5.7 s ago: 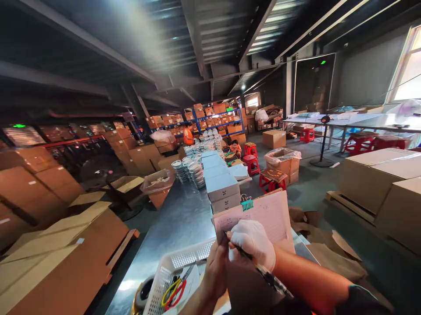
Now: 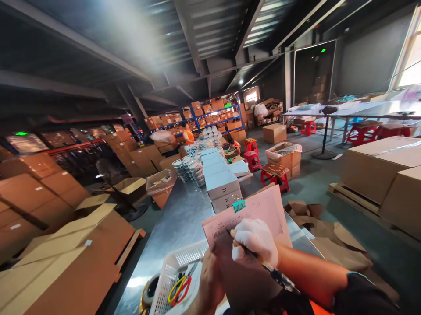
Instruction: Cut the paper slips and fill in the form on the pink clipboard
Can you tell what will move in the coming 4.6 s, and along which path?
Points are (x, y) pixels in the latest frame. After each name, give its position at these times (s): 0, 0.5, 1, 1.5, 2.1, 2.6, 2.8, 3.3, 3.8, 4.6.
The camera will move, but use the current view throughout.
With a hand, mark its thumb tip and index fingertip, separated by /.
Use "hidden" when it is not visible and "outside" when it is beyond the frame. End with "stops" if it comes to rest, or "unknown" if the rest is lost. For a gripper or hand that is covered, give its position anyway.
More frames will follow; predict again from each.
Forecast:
black pen: (265, 263) (268, 270) (276, 263) (273, 268) stops
left hand: (215, 244)/(226, 233) (216, 245)/(227, 236) (216, 247)/(230, 240) (217, 246)/(233, 234) (214, 246)/(231, 240) (215, 248)/(231, 240) (216, 248)/(231, 240) (214, 249)/(230, 241) (214, 248)/(231, 240) (215, 247)/(230, 236)
right hand: (238, 238)/(233, 242) (241, 243)/(236, 246) (247, 243)/(243, 245) stops

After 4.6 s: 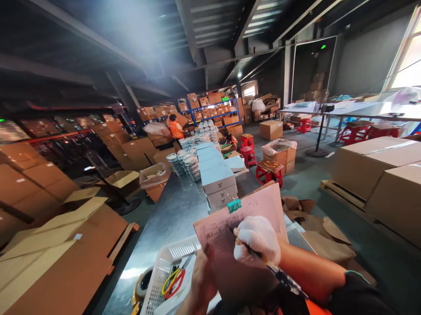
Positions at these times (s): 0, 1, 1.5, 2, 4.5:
black pen: (270, 265) (271, 263) (272, 261) hidden (311, 241)
left hand: (210, 244)/(225, 232) (208, 242)/(222, 233) (208, 243)/(219, 234) (208, 244)/(221, 237) (203, 249)/(212, 248)

